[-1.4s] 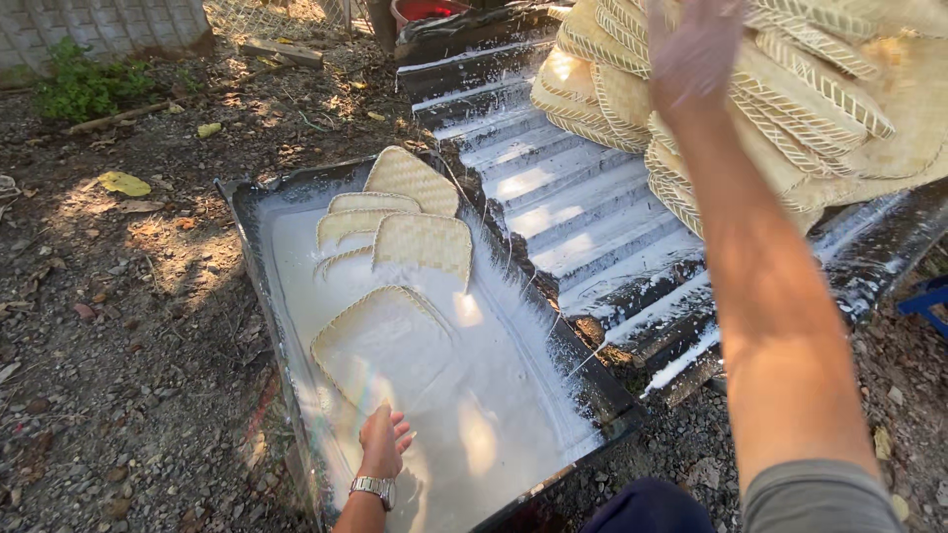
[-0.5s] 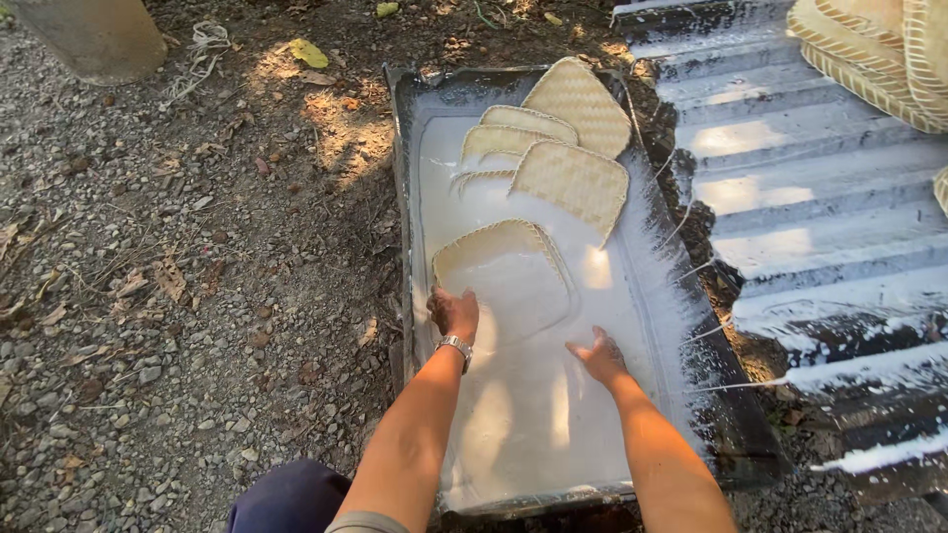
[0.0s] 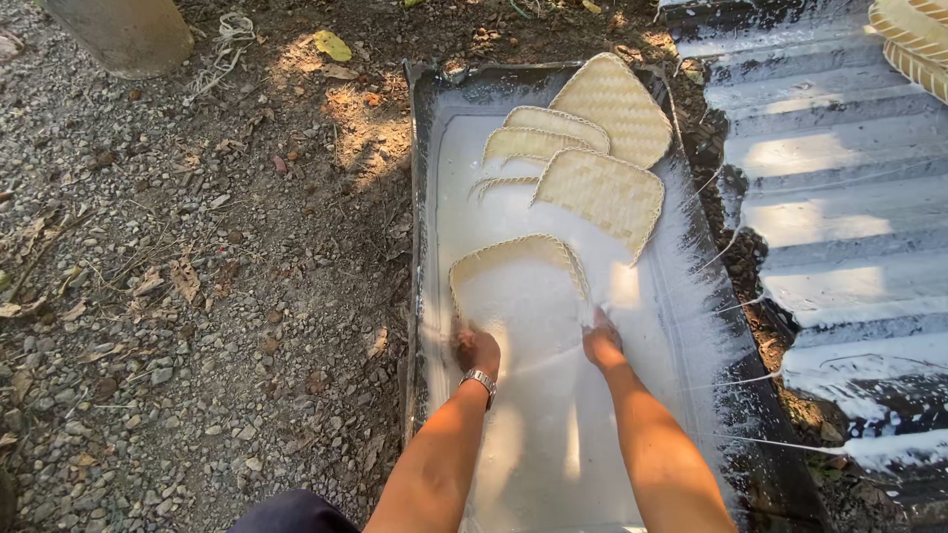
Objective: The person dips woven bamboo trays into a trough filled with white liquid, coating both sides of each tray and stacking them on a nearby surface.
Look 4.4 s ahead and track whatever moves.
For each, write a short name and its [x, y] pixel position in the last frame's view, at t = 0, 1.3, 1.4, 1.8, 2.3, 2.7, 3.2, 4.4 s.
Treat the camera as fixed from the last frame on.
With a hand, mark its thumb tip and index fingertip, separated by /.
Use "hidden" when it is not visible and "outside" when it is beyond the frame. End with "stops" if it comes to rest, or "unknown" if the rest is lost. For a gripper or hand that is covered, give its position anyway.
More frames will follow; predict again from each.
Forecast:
stack of woven bamboo trays: [518, 292] [579, 395] [594, 389] [613, 384] [617, 379] [607, 376] [580, 353] hidden
left hand: [481, 334]/[461, 319] [528, 423]/[529, 418] [548, 421]/[550, 417] [546, 391]/[545, 394] [534, 386]/[534, 386] [534, 384]/[534, 386] [536, 386]/[538, 390] [527, 375]/[525, 373]
right hand: [583, 319]/[597, 302] [648, 354]/[659, 354] [652, 337]/[659, 333] [668, 320]/[653, 295] [681, 341]/[641, 293] [661, 344]/[611, 302] [648, 350]/[592, 318] outside

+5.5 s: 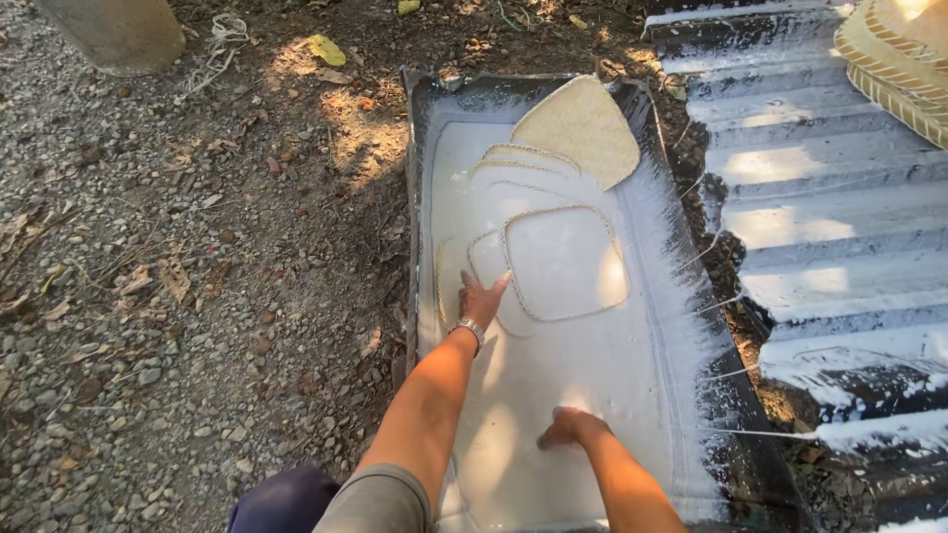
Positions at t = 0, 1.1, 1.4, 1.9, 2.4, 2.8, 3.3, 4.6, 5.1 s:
stack of woven bamboo trays: [560, 264] [543, 267] [547, 301] [550, 397] [547, 410] [544, 400] [595, 375] [520, 390] [734, 320]
left hand: [510, 278]/[458, 272] [488, 301]/[450, 290] [480, 330]/[460, 321] [493, 345]/[471, 335] [488, 332]/[484, 332] [478, 338]/[475, 334] [512, 368]/[503, 362] [486, 344]/[521, 348] [467, 333]/[493, 341]
right hand: [546, 447]/[560, 423] [565, 328]/[592, 321] [575, 355]/[589, 356] [585, 389]/[584, 417] [591, 392]/[582, 422] [597, 390]/[584, 388] [633, 323]/[637, 279] [585, 419]/[558, 379] [827, 409]/[790, 375]

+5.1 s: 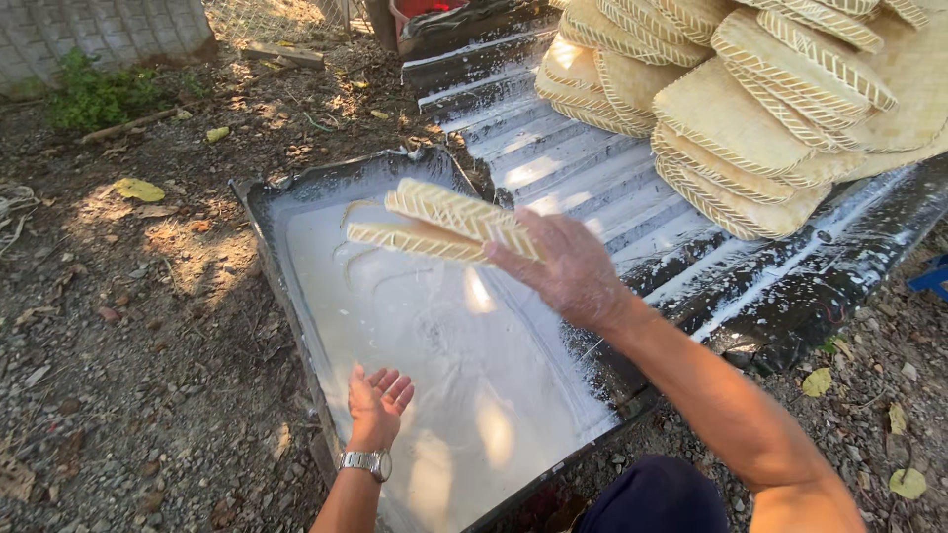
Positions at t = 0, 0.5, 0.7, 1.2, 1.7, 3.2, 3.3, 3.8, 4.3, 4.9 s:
stack of woven bamboo trays: [444, 225] outside outside hidden hidden hidden hidden hidden hidden hidden
stack of woven bamboo trays: [378, 259] [378, 259] [378, 259] [378, 259] [378, 259] [394, 289] [392, 290] [381, 280] [393, 302] [410, 339]
left hand: [355, 367]/[383, 370] [366, 369]/[389, 373] [373, 370]/[391, 376] [383, 375]/[385, 379] [385, 378]/[372, 384] [365, 322]/[356, 327] [367, 331]/[364, 336] [342, 296]/[331, 292] [364, 322]/[360, 322] [375, 363]/[375, 371]
right hand: [523, 262]/[487, 245] [691, 4]/[696, 3] [570, 164]/[565, 160] [502, 386]/[489, 362] [519, 402]/[508, 378] [475, 426]/[482, 428] [476, 425]/[482, 427] [474, 429]/[481, 430] [474, 430]/[482, 430] [489, 366]/[497, 373]

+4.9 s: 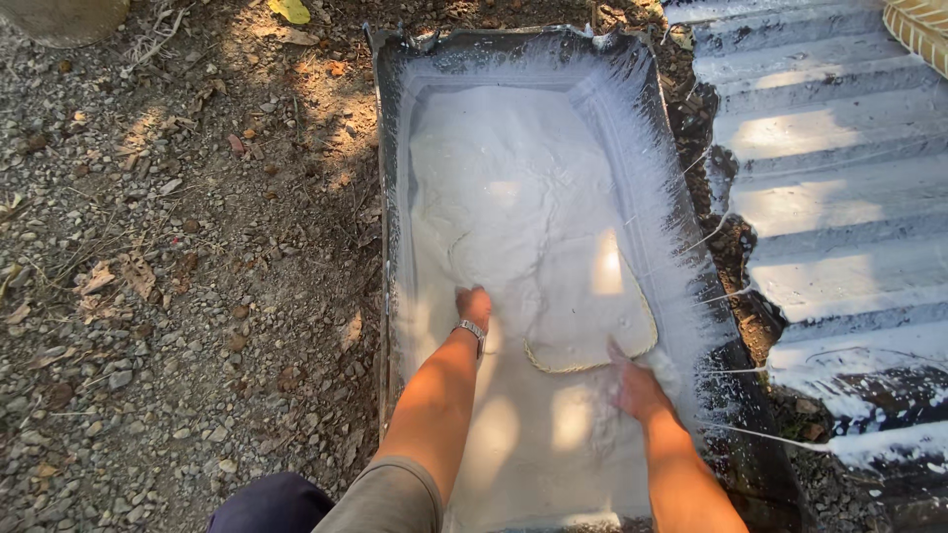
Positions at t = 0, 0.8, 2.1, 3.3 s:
stack of woven bamboo trays: [526, 274] [513, 284] [540, 371] [526, 310]
left hand: [479, 281]/[477, 289] [478, 277]/[457, 257] [503, 355]/[494, 313] [513, 318]/[523, 281]
right hand: [608, 345]/[613, 350] [586, 339]/[594, 345] [602, 305]/[597, 289] [572, 233]/[566, 240]

